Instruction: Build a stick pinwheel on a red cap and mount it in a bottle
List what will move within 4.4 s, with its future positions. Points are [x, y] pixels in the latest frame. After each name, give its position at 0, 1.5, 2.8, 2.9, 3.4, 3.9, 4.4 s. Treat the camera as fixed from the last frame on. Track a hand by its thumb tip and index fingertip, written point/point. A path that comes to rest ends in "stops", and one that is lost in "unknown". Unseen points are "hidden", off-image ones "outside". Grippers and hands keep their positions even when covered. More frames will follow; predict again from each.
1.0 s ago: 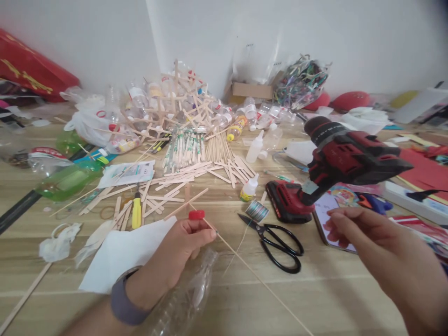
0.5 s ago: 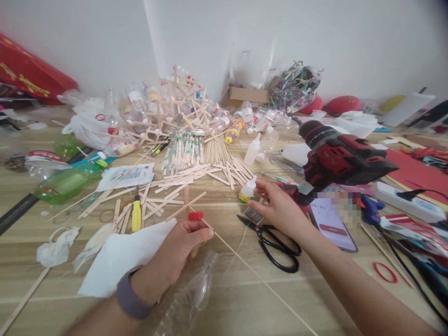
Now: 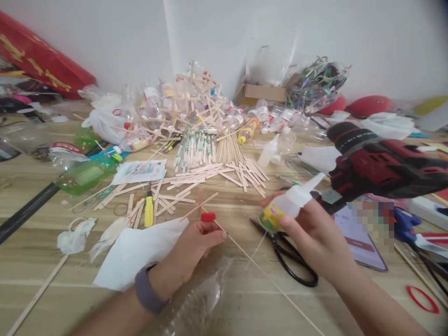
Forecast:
glue bottle with yellow label: hidden [287, 231] [282, 239] [282, 239] [291, 237] stops
wooden stick pinwheel with red cap: [210, 218] [216, 224] [219, 227] stops
left hand: [230, 234]/[223, 240] [234, 243]/[229, 251] [239, 248]/[234, 255] [239, 248]/[234, 254] [239, 246]/[233, 255] stops

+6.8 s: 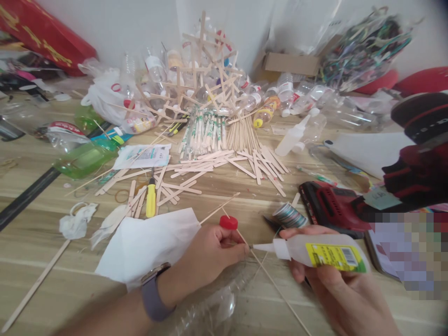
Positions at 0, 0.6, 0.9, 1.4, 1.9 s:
glue bottle with yellow label: [319, 253] [318, 253] [318, 252] [316, 249] [326, 261]
right hand: [323, 262]/[307, 232] [323, 262]/[305, 235] [321, 260]/[302, 236] [323, 257]/[301, 232] [321, 272]/[306, 240]

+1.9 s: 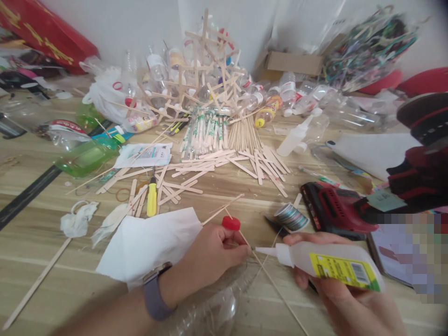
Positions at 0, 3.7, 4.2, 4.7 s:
glue bottle with yellow label: [329, 263] hidden hidden [320, 282]

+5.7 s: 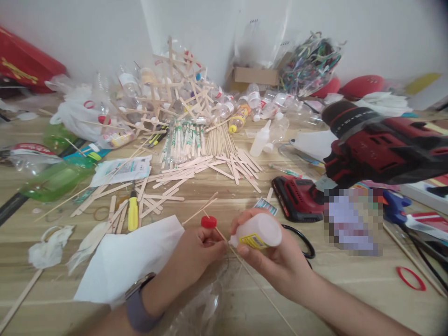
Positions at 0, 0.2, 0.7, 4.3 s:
glue bottle with yellow label: [256, 232] [258, 227] [256, 222] [241, 221]
right hand: [236, 243]/[236, 234] [243, 238]/[243, 223] [245, 229]/[244, 216] [267, 230]/[265, 212]

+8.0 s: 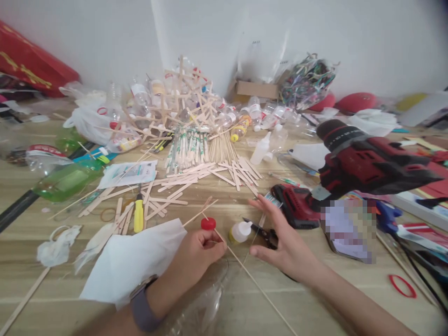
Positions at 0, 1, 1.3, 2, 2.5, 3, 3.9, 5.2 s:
glue bottle with yellow label: [241, 231] [271, 220] [281, 226] [262, 230] stops
right hand: [247, 244]/[253, 201] [275, 221]/[267, 213] [279, 227]/[268, 213] [253, 235]/[251, 218] [252, 240]/[252, 222] [253, 237]/[251, 220] stops

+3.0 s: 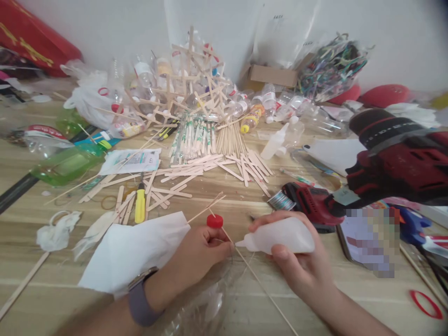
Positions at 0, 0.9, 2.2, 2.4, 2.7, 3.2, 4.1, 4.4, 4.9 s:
glue bottle with yellow label: [279, 237] [283, 239] [283, 237] [282, 237] [282, 236] [283, 239] [282, 227] stops
right hand: [269, 243]/[266, 223] [271, 246]/[269, 222] [274, 245]/[269, 223] [272, 245]/[267, 224] [274, 240]/[268, 221] [275, 247]/[269, 225] [282, 228]/[271, 217] stops

